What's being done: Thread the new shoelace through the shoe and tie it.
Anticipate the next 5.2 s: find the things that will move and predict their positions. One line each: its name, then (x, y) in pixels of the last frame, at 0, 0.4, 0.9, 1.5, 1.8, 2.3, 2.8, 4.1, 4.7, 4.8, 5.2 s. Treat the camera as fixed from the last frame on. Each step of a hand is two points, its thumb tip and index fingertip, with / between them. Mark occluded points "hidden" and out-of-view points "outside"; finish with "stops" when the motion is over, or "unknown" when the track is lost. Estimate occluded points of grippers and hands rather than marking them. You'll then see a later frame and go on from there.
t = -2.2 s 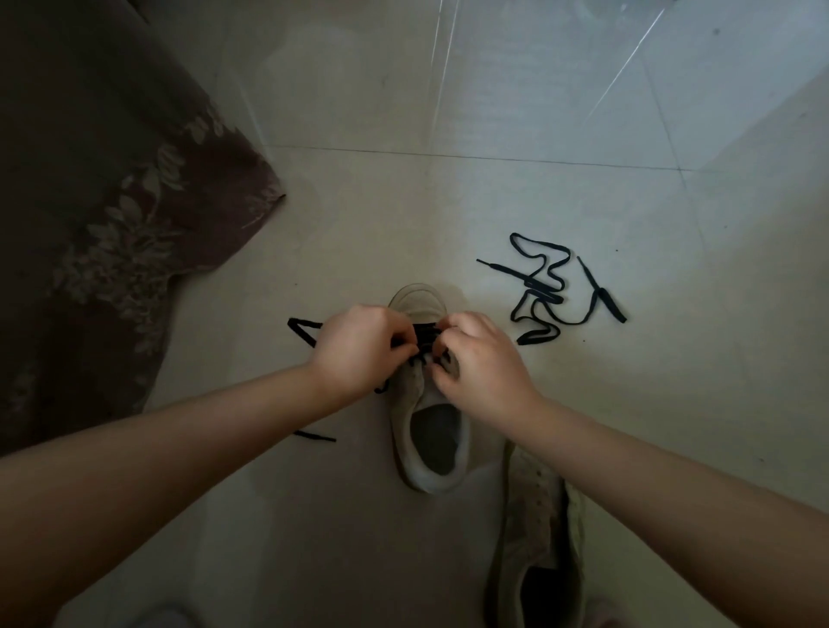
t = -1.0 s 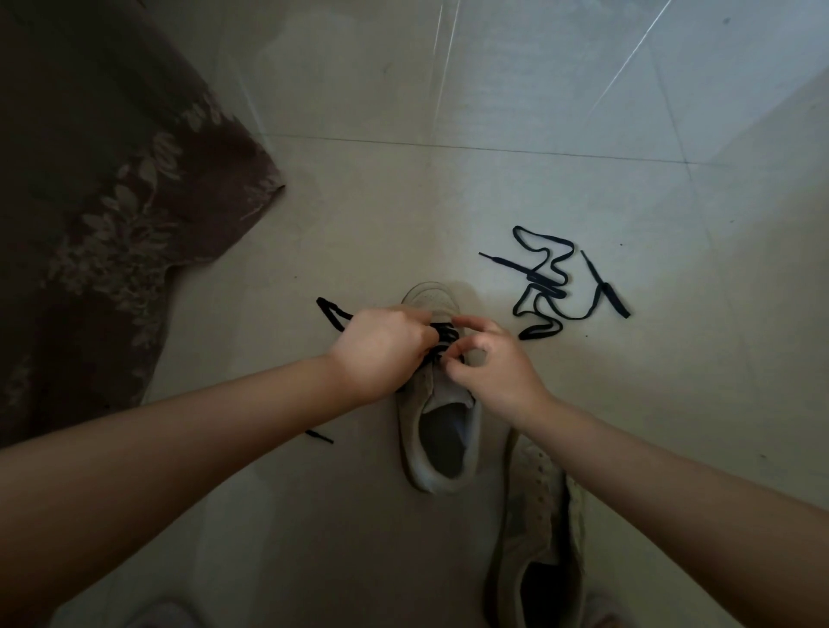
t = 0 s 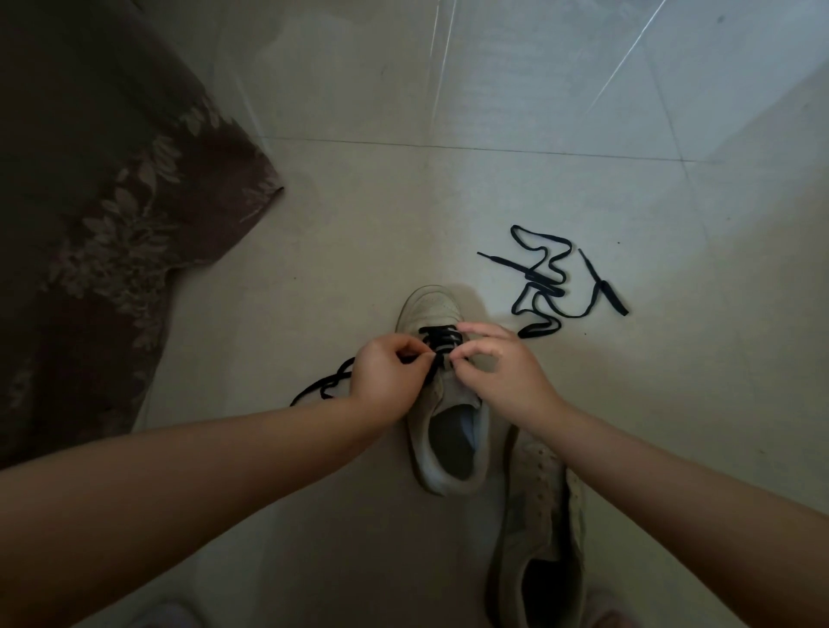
white sneaker with black lacing: (442, 391) (444, 389) (447, 390) (447, 392) (451, 391) (454, 390) (454, 390) (456, 377) stops
black shoelace in the sneaker: (439, 344) (442, 344) (445, 343) (443, 350) (447, 346) (455, 349) (457, 349) (457, 336) (453, 335) (459, 329) (476, 354)
left hand: (429, 352)/(433, 355) (433, 353)/(438, 352) (437, 355)/(445, 355) (432, 365)/(429, 352) (436, 364)/(402, 308) (379, 347)/(366, 371) (371, 322)/(360, 350) (415, 322)/(398, 349) (439, 335)/(419, 350) (481, 354)/(451, 370) (493, 319)/(487, 304)
right hand: (455, 363)/(447, 359) (454, 357)/(450, 353) (457, 353)/(451, 351) (497, 306)/(492, 311) (455, 358)/(470, 363) (567, 298)/(560, 316) (508, 384)/(508, 397) (509, 364)/(536, 372) (532, 329)/(538, 343) (518, 313)/(521, 330) (502, 301)/(493, 328)

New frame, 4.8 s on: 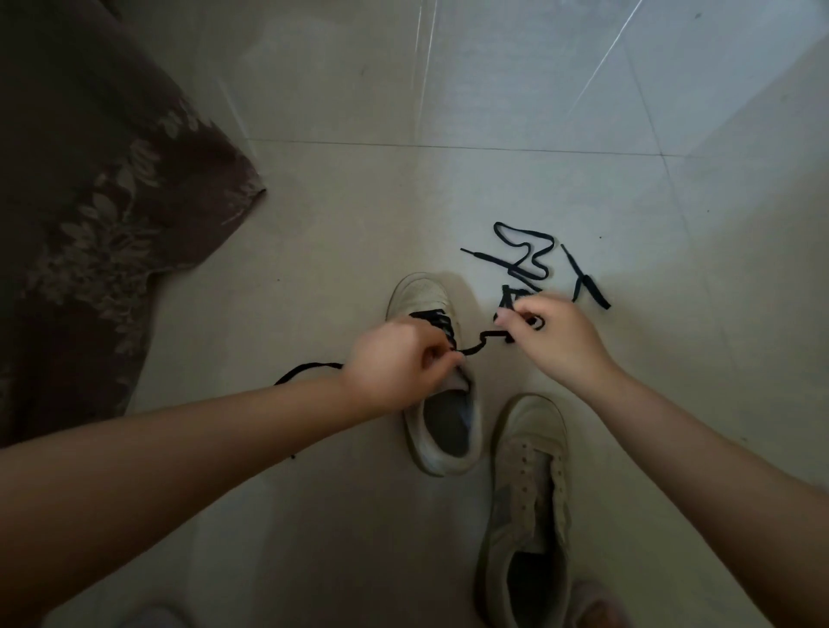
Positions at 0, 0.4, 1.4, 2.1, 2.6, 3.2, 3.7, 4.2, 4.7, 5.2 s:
white sneaker with black lacing: (435, 373) (435, 373) (434, 371) (438, 369) (421, 384) stops
black shoelace in the sneaker: (440, 326) (456, 349) (438, 328) (435, 327) (434, 339) (430, 343) (421, 346) (420, 344) (433, 343) (433, 340)
left hand: (462, 350)/(433, 367) (471, 315)/(468, 300) (477, 371)/(459, 347) (439, 359)/(458, 345) (421, 373)/(437, 363) (411, 354)/(416, 366) (333, 319)/(343, 331) (418, 367)/(402, 358) (421, 371)/(419, 358) (434, 358)/(430, 355)
right hand: (499, 308)/(503, 325) (479, 296)/(472, 323) (474, 351)/(469, 374) (477, 341)/(472, 347) (449, 365)/(444, 367) (433, 375)/(453, 386) (441, 370)/(458, 370) (434, 373)/(451, 370) stops

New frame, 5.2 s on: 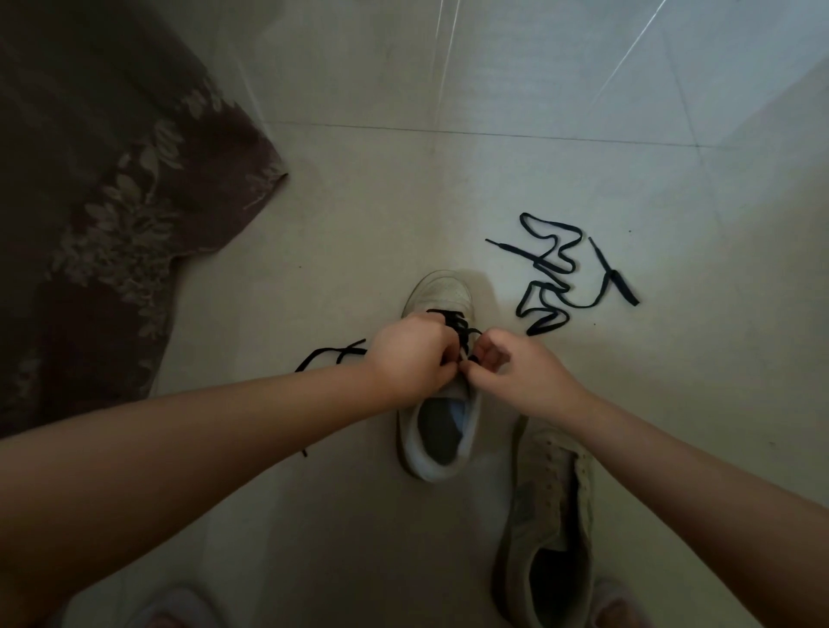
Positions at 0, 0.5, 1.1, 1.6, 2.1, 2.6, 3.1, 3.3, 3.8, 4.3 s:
black shoelace in the sneaker: (459, 333) (439, 336) (440, 336) (440, 337) (440, 335) (441, 337) (428, 326) (402, 343) (444, 327) (443, 332)
left hand: (459, 351)/(454, 347) (347, 367)/(336, 371) (430, 359)/(415, 351) (387, 376)/(382, 382) (428, 341)/(409, 342) (393, 358)/(389, 345) (417, 313)/(415, 325) (448, 266)/(468, 255) (426, 339)/(440, 367) (416, 348)/(427, 345)
right hand: (461, 365)/(474, 364) (463, 362)/(469, 362) (458, 361)/(480, 341) (466, 364)/(485, 350) (458, 363)/(472, 353) (456, 362)/(462, 338) (402, 360)/(417, 355) (389, 341)/(399, 335) (476, 260)/(465, 260) (462, 328)/(468, 314)

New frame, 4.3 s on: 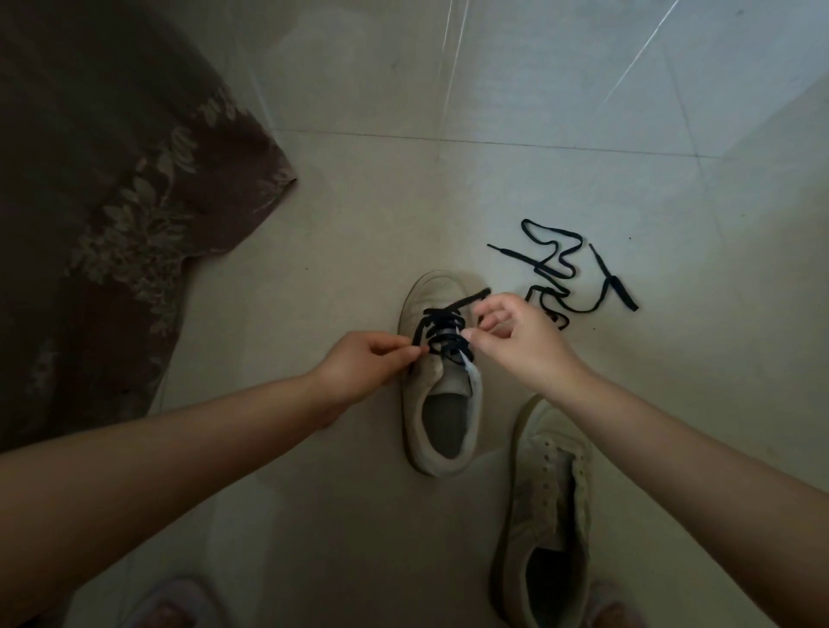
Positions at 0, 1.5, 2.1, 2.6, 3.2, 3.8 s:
white sneaker with black lacing: (440, 373) (434, 381) (415, 347) (420, 349) (424, 347) (419, 327)
black shoelace in the sneaker: (444, 333) (445, 340) (427, 310) stops
left hand: (417, 348)/(428, 345) (429, 357)/(423, 353) (415, 316)/(408, 318) (415, 324)/(408, 317) (412, 318)/(408, 309) (497, 355)/(475, 368)
right hand: (463, 329)/(469, 315) (456, 360)/(451, 363) (529, 289)/(528, 299) (540, 283)/(553, 297) (520, 306)/(545, 315) (491, 287)/(477, 302)

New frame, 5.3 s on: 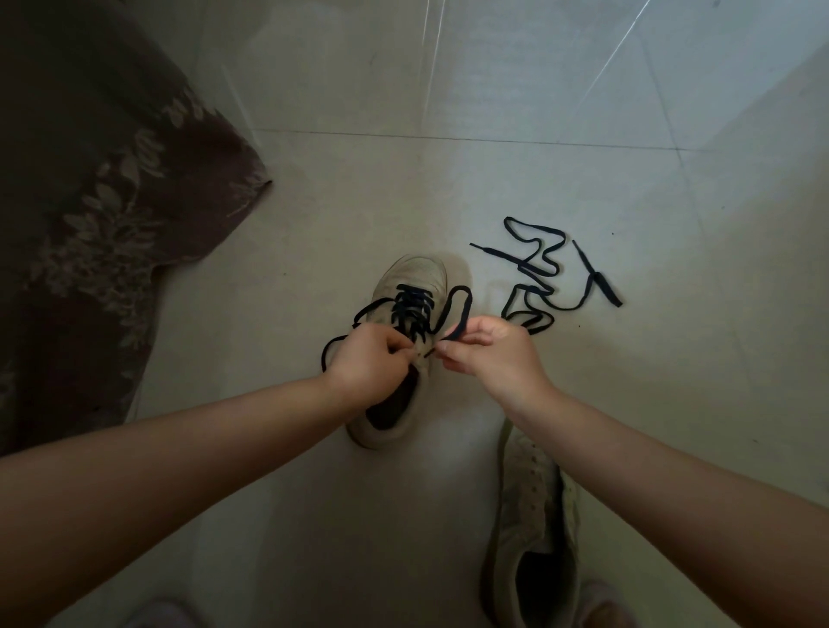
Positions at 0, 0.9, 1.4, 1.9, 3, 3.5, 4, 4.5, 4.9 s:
left hand: (411, 345)/(418, 351) (429, 347)/(429, 346) (430, 350)/(439, 350) (428, 349)/(425, 356) (422, 374)/(404, 365) (356, 401)/(327, 420) (341, 397)/(314, 413) (279, 412)/(286, 403) (353, 362)/(364, 355)
right hand: (438, 346)/(443, 338) (440, 340)/(448, 337) (439, 347)/(448, 347) (436, 351)/(441, 348) (441, 349)/(441, 341) (439, 357)/(438, 350) (439, 353)/(438, 339) (434, 353)/(436, 324) (419, 368)/(423, 358)

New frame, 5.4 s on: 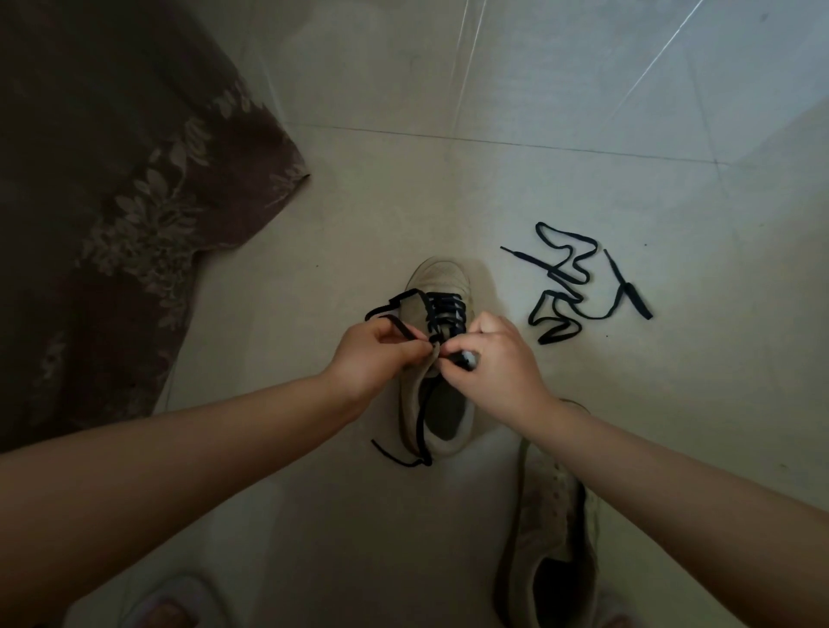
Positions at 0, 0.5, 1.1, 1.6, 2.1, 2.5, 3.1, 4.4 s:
white sneaker with black lacing: (438, 356) (437, 356) (434, 352) (447, 351) (440, 341) (438, 329) stops
black shoelace in the sneaker: (443, 319) (442, 318) (443, 316) (453, 318) (448, 308) (444, 299) (446, 298) (450, 304)
left hand: (427, 346)/(425, 337) (423, 346)/(417, 354) (427, 332)/(423, 323) (444, 336)/(445, 308) (443, 327)/(432, 289) (430, 309)/(426, 273) (441, 315)/(430, 279) (459, 412)/(452, 385)
right hand: (437, 357)/(439, 349) (434, 355)/(436, 344) (476, 333)/(474, 341) (482, 325)/(486, 342) (499, 315)/(494, 339) (516, 312)/(545, 334) (474, 359)/(493, 369) (511, 345)/(515, 304)

